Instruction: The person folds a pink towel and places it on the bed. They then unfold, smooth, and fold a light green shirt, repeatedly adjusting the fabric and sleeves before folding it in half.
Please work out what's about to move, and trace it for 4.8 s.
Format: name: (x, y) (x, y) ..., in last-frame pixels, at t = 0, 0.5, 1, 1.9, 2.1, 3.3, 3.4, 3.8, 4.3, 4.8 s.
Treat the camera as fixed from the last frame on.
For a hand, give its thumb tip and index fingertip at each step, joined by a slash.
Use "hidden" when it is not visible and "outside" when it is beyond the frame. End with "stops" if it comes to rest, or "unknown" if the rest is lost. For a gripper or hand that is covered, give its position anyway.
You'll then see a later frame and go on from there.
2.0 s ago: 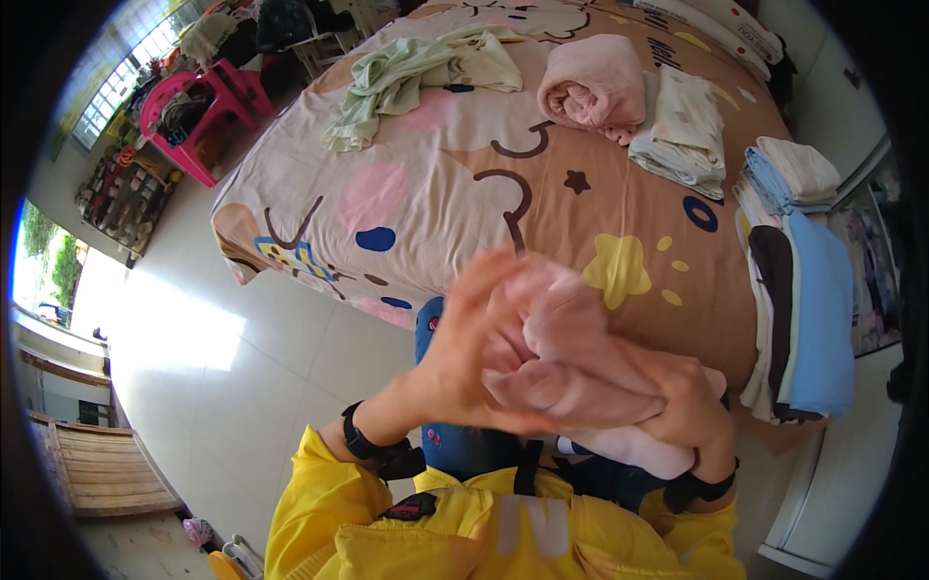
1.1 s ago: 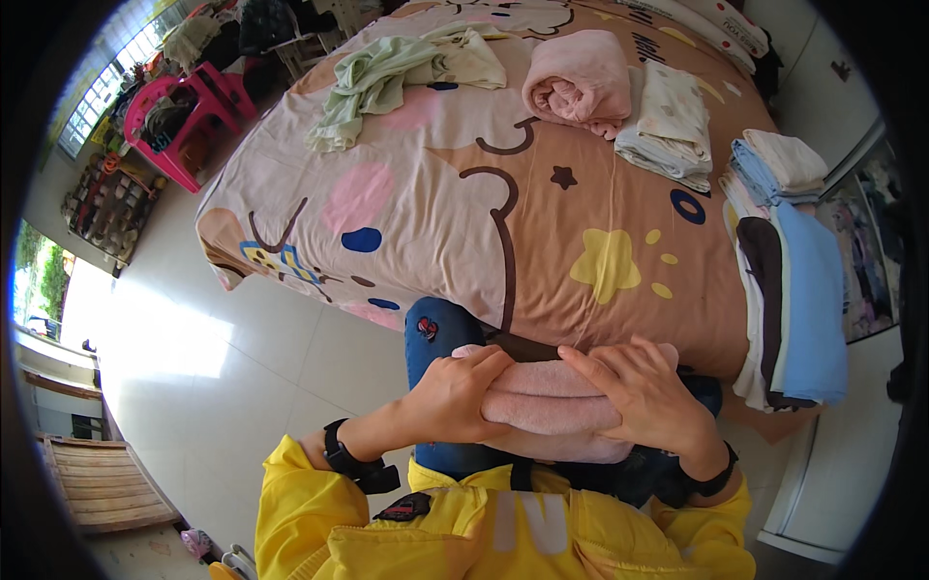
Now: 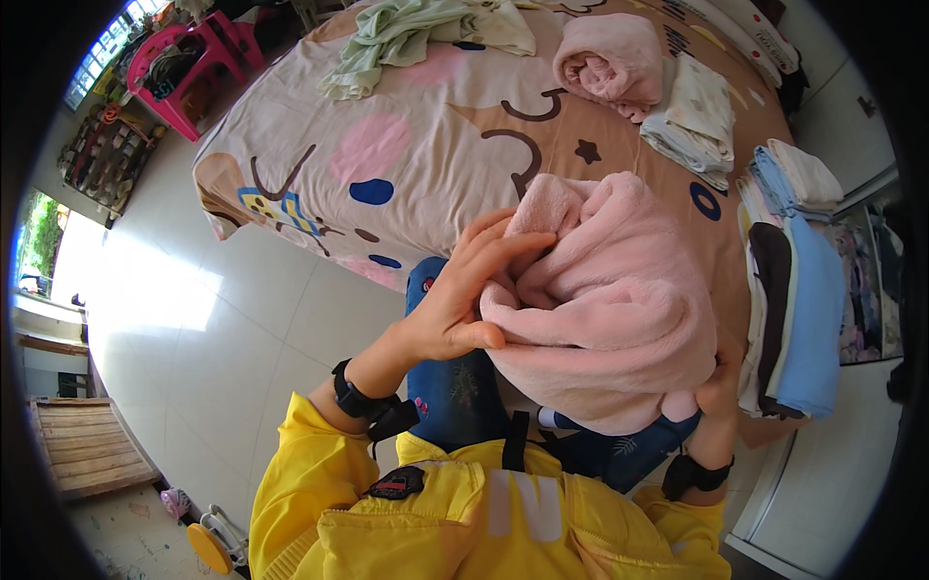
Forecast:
pink fluffy towel: (607, 304) (588, 346) (587, 243) (705, 210) (748, 219) (634, 42) (633, 39) (613, 29) (619, 35) (619, 35)
left hand: (515, 360)/(540, 236) (520, 376)/(540, 339) (488, 130)/(483, 108) (522, 213)/(523, 168) (524, 177)/(523, 161) unknown
right hand: (675, 361)/(680, 332) (654, 368)/(657, 342) (653, 280)/(648, 263) (755, 260)/(740, 236) (787, 261)/(773, 237) (682, 62)/(675, 65) (686, 57)/(682, 61) (595, 8)/outside (560, 77)/(569, 42) (506, 186)/(507, 154)

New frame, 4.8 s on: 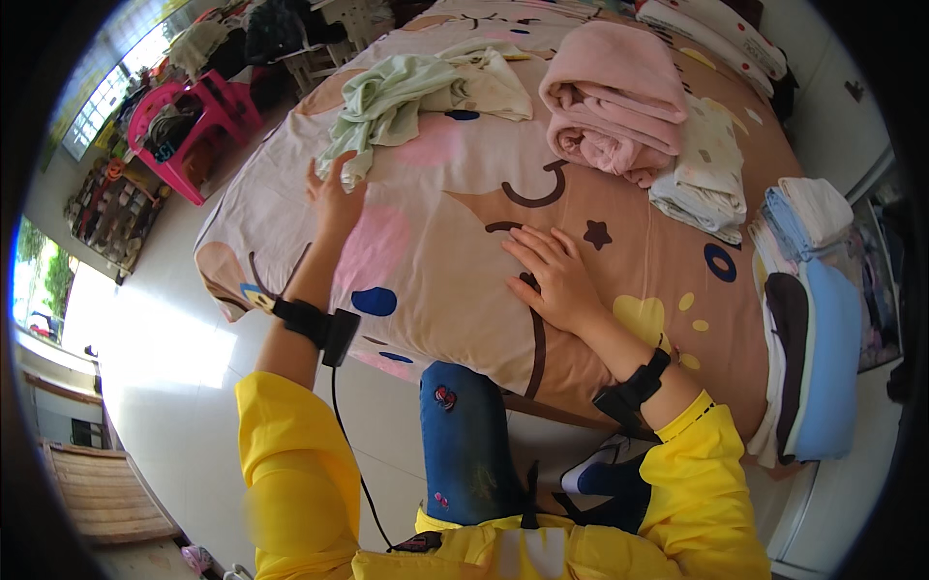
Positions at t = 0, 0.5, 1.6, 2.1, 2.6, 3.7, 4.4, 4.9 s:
light green shirt: (383, 104) (388, 105) (478, 377) (504, 399) (566, 353) (545, 351) (544, 422) (560, 463)
left hand: (366, 183)/(354, 152) (386, 193)/(380, 194) (482, 346)/(512, 321) (507, 459)/(575, 475) (458, 404)/(465, 387) (548, 427)/(567, 391) (424, 407)/(424, 407) (573, 570)/(574, 467)
right hand: (513, 279)/(512, 244) (513, 276)/(512, 243) (567, 536)/(538, 552) (580, 423)/(562, 396) (688, 336)/(720, 294) (630, 394)/(614, 360) (664, 418)/(661, 427) (548, 535)/(547, 513)

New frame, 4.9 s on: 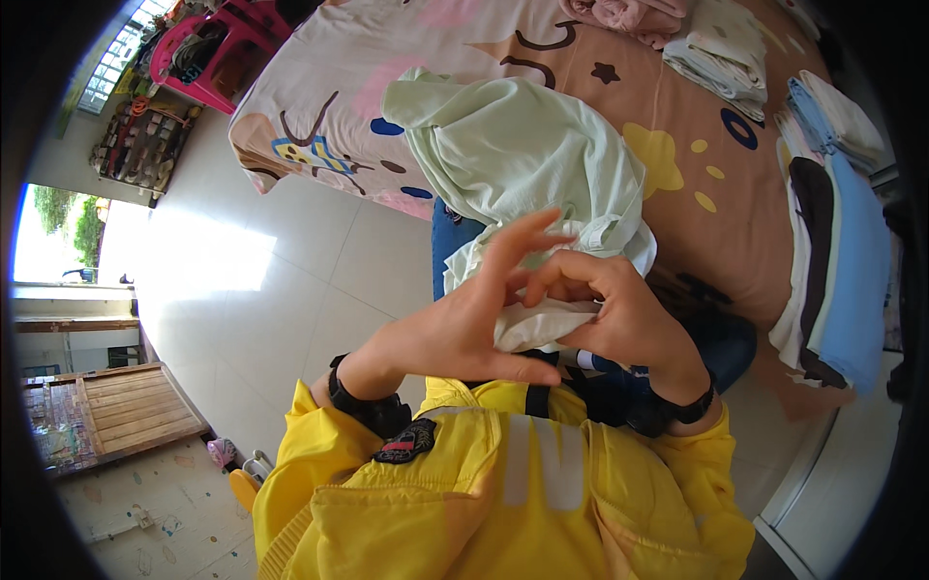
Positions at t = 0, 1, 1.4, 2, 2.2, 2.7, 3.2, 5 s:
light green shirt: (534, 188) (460, 215) (470, 211) (485, 235) (542, 235) (554, 212) (589, 224) (565, 236)
left hand: (560, 374)/(562, 230) (341, 241)/(367, 196) (314, 267)/(352, 212) (236, 355)/(252, 297) (289, 348)/(313, 302) (411, 210)/(393, 206) (458, 228)/(436, 197) (543, 251)/(543, 231)
right hand: (539, 339)/(538, 305) (508, 256)/(510, 176) (564, 233)/(573, 223) (734, 169)/(736, 176) (813, 168)/(814, 174) (759, 198)/(763, 190) (734, 226)/(749, 215) (591, 279)/(584, 238)

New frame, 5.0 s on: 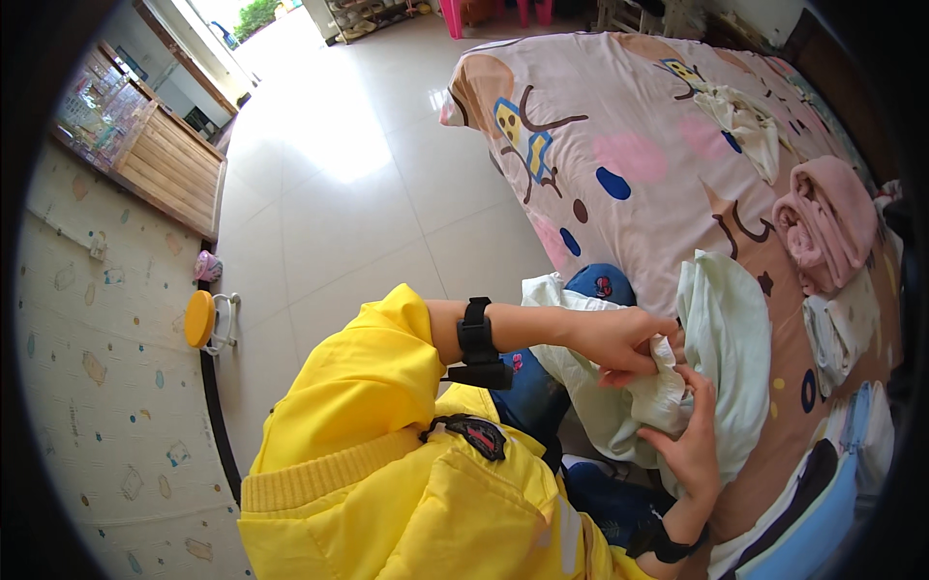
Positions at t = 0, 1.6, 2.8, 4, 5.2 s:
light green shirt: (668, 374) (752, 305) (754, 329) (710, 347) (703, 340)
left hand: (647, 372)/(657, 358) outside (660, 22)/(666, 7) (568, 337)/(614, 314) (632, 153)/(637, 162)

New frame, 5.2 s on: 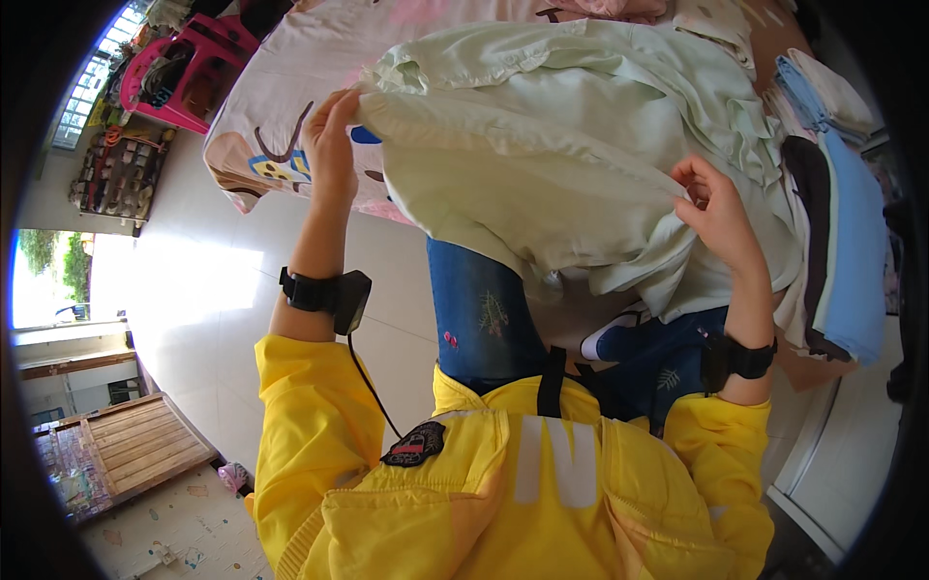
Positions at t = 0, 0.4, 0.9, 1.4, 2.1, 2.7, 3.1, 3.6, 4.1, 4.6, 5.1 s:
light green shirt: (581, 167) (591, 162) (585, 164) (562, 170) (586, 168) (582, 177) (573, 178) (577, 170) (589, 157) (582, 154) (568, 159)
left hand: (352, 97)/(365, 97) (424, 150)/(425, 122) (455, 201)/(453, 191) (305, 89)/(321, 84) (331, 166)/(334, 139) (386, 134)/(389, 142) (402, 208)/(388, 211) (378, 128)/(370, 138) (381, 124)/(358, 98) (397, 145)/(383, 85) (371, 148)/(360, 94)
right hand: (677, 201)/(675, 187) (650, 201)/(646, 198) (535, 259)/(532, 237) (630, 208)/(627, 187) (787, 262)/(782, 243) (769, 249)/(767, 256) (765, 238)/(776, 220) (788, 216)/(790, 219) (774, 216)/(785, 214) (771, 201)/(781, 198) (767, 196)/(775, 187)

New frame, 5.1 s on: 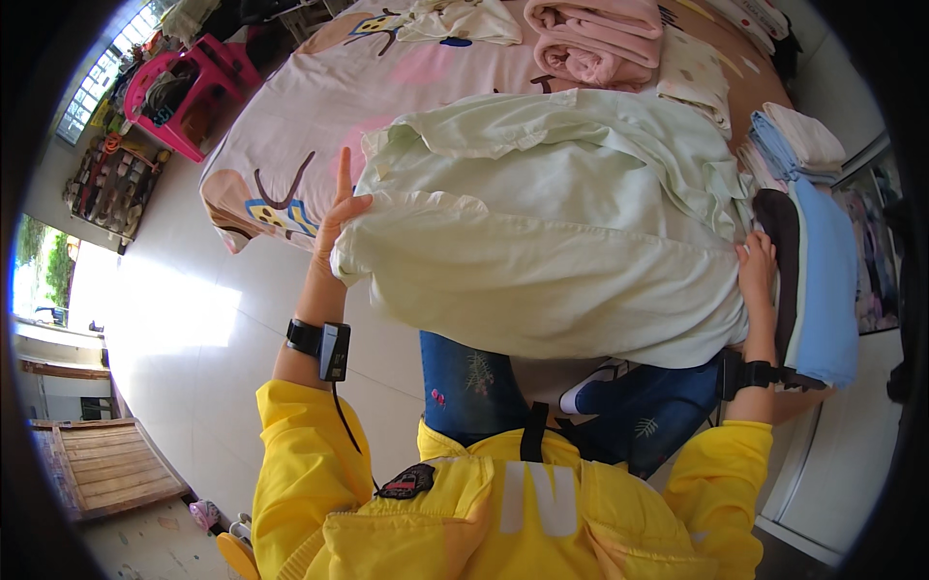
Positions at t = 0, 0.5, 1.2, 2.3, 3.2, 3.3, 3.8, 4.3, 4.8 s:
light green shirt: (552, 225) (553, 222) (560, 207) (578, 207) (568, 215) (567, 216) (574, 214) (570, 216) (565, 226)
left hand: (371, 208)/(363, 152) (391, 183)/(401, 133) (395, 117)/(381, 81) (372, 116)/(380, 119) (426, 180)/(419, 155) (421, 165)/(420, 151) (384, 164)/(392, 160) (418, 185)/(409, 178) (488, 218)/(491, 180)
right hand: (739, 247)/(746, 238) (740, 248)/(747, 238) (731, 235)/(742, 225) (759, 238)/(766, 223) (733, 260)/(736, 247) (733, 247)/(734, 244) (745, 245)/(746, 226) (744, 279)/(748, 275) (700, 264)/(706, 250)

